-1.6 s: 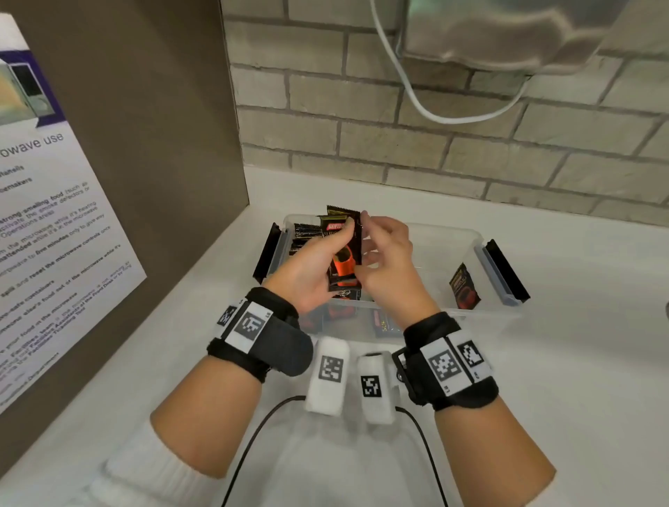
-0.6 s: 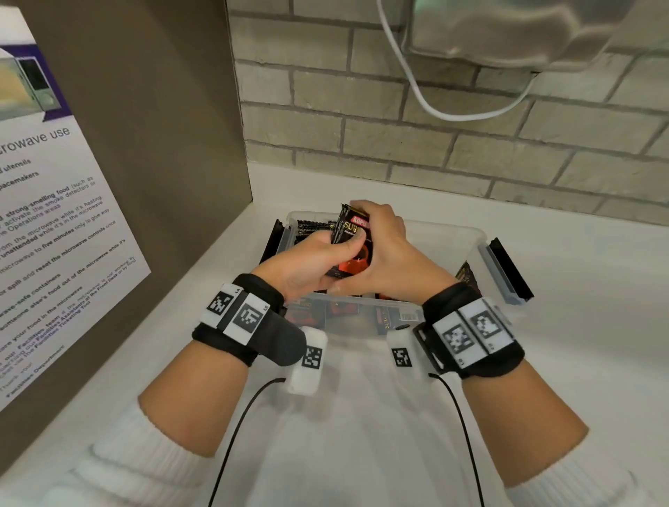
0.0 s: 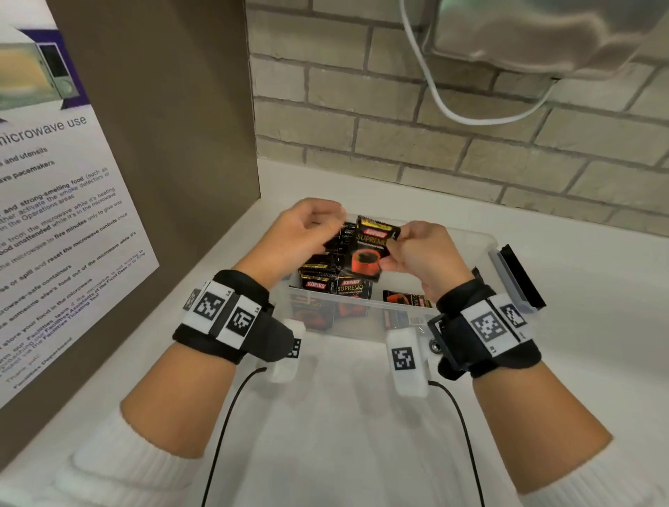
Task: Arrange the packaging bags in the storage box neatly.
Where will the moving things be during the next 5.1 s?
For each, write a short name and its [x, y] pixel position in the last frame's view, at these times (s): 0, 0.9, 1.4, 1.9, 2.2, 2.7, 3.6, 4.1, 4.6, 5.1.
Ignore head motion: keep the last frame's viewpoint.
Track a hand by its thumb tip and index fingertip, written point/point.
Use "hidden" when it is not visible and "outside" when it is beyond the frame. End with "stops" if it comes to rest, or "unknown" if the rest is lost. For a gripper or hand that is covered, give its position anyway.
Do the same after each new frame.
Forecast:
stack of black and red coffee sachets: [371, 248] [355, 304] stops
small bunch of black and red coffee sachets: [406, 310] [393, 310] [400, 315] [405, 248] [381, 247] [375, 240] [382, 209] [367, 240] [370, 242] [370, 248]
single black and red coffee sachet: [477, 276] [477, 276] [477, 276] [477, 276] [477, 276] [477, 276] [477, 276] [477, 276] [472, 286] [468, 294]
left hand: [344, 213]/[342, 206] [328, 259]/[334, 258] [322, 254]/[332, 244] [326, 242]/[335, 226] [364, 250]/[364, 249] [344, 245]/[333, 209] [364, 223]/[352, 243] [361, 238]/[366, 230] [361, 235]/[364, 236] [364, 243]/[365, 242]
right hand: [387, 244]/[391, 243] [389, 296]/[392, 294] [403, 313]/[396, 287] [402, 250]/[409, 227] [381, 247]/[380, 234] [404, 231]/[396, 230] [372, 225]/[367, 207] [375, 250]/[375, 243] [456, 281]/[463, 278] [472, 293]/[468, 277]

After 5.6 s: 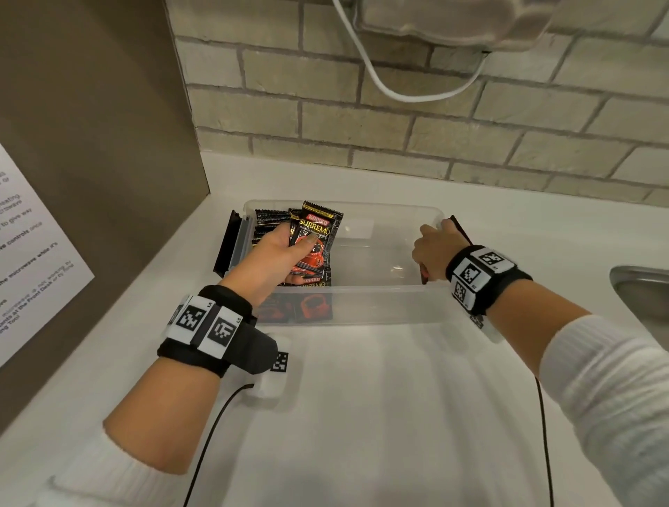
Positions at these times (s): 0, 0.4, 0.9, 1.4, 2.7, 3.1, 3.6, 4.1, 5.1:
small bunch of black and red coffee sachets: [315, 238] [315, 234] [298, 220] [296, 226] [324, 262] [310, 282] [324, 276] [326, 281] [318, 289]
single black and red coffee sachet: [423, 272] [373, 208] [325, 219] [299, 223] [322, 265] hidden hidden hidden hidden
left hand: [316, 234]/[316, 233] [319, 224]/[322, 220] [309, 215]/[310, 210] [316, 215]/[327, 209] [281, 218]/[288, 210] [270, 254]/[273, 249] [268, 281]/[272, 257] [276, 276]/[275, 265] [271, 277]/[268, 261]
right hand: [428, 267]/[425, 263] [377, 208]/[372, 206] [326, 235]/[324, 210] [308, 230]/[306, 204] [334, 241]/[327, 238] [322, 270]/[314, 268] [328, 281]/[342, 248] [347, 270]/[339, 265] [329, 280]/[319, 267]

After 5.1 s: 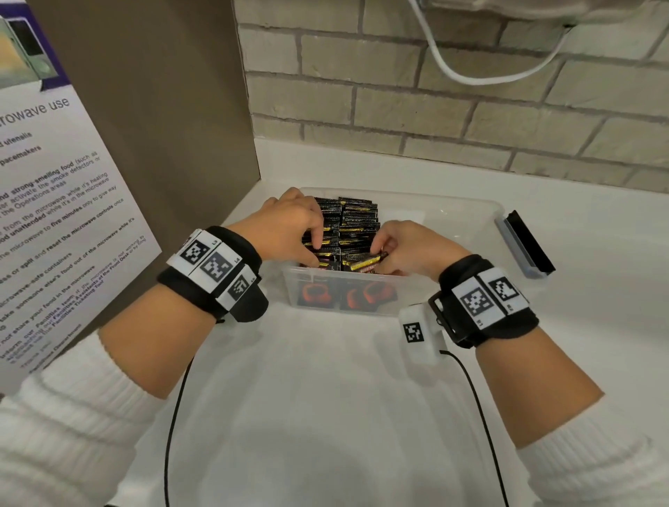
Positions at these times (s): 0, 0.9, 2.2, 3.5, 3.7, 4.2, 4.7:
left hand: [320, 262]/[318, 247] [333, 268]/[330, 265] [317, 252]/[310, 255] [310, 238]/[317, 235] [321, 253]/[319, 252] [343, 266]/[344, 253] [314, 218]/[327, 224]
right hand: [377, 269]/[368, 256] [406, 260]/[395, 252] [398, 274]/[402, 272] [373, 246]/[369, 236] [373, 273]/[366, 271] [376, 268]/[376, 267] [323, 262]/[325, 264]

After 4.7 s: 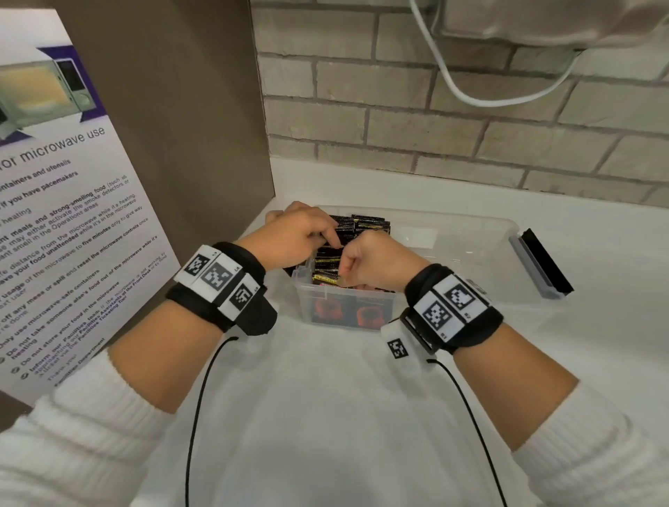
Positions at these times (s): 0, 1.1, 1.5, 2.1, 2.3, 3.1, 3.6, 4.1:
clear plastic storage box with black latches: [416, 272] [416, 272] [416, 272] [416, 272] [416, 272] [410, 268] [344, 215] [334, 211]
left hand: [328, 236]/[341, 241] [324, 254]/[330, 239] [320, 251]/[322, 236] [317, 249]/[321, 235] [317, 249]/[321, 234] [311, 251]/[307, 254] [269, 213]/[267, 223] [264, 203]/[263, 217]
right hand: [337, 280]/[339, 282] [402, 258]/[392, 253] [402, 288]/[399, 293] [395, 262]/[392, 256] [391, 260]/[385, 259] [531, 271]/[522, 269] [432, 217]/[430, 227] [416, 213]/[422, 217]

